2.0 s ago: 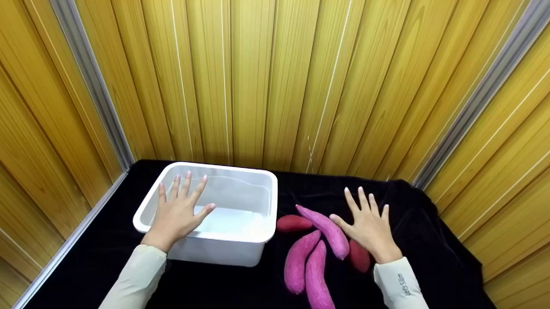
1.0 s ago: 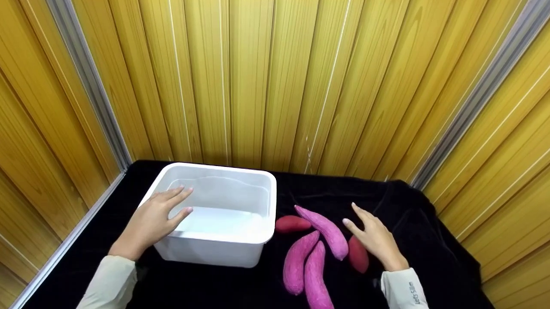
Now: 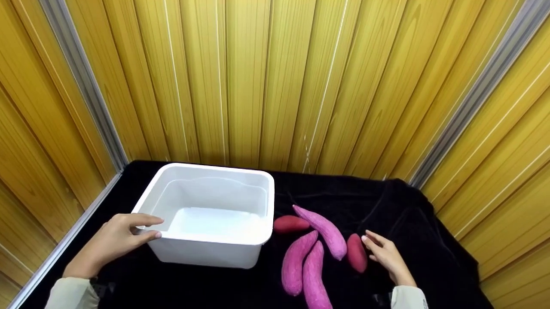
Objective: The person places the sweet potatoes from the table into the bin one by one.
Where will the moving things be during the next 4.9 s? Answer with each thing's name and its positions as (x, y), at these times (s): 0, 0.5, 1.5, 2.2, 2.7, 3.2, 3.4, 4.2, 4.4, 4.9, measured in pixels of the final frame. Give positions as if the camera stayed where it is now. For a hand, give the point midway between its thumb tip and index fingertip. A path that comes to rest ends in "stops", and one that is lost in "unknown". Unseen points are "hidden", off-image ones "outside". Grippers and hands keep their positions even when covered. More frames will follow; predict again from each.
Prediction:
small red sweet potato: (357, 253) (357, 253) (355, 252) (355, 252) (356, 252) (356, 250) (356, 247) (352, 233) (350, 229) (344, 219)
right hand: (369, 237) (369, 245) (365, 250) (366, 251) (368, 250) (368, 248) (368, 245) (363, 231) (361, 227) (355, 217)

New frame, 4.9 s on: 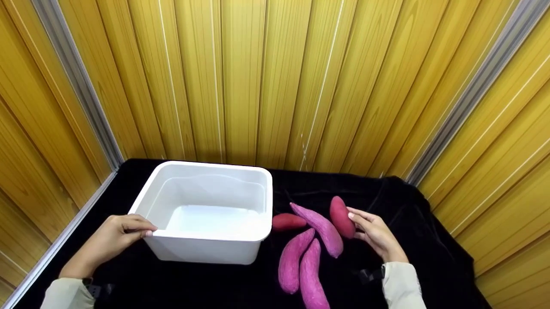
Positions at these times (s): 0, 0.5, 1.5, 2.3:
small red sweet potato: (341, 217) (335, 207) (317, 198) (294, 189)
right hand: (352, 215) (345, 204) (327, 194) (304, 186)

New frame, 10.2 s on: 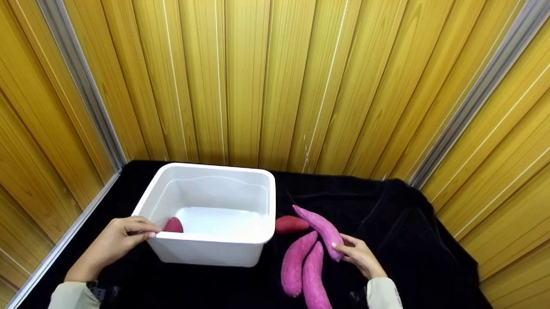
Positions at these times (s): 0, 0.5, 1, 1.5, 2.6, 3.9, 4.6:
long pointed purple sweet potato: (325, 228) (325, 228) (326, 228) (328, 226) (326, 214) (317, 197) hidden
right hand: (340, 242) (340, 242) (342, 242) (344, 241) (344, 228) (336, 211) unknown

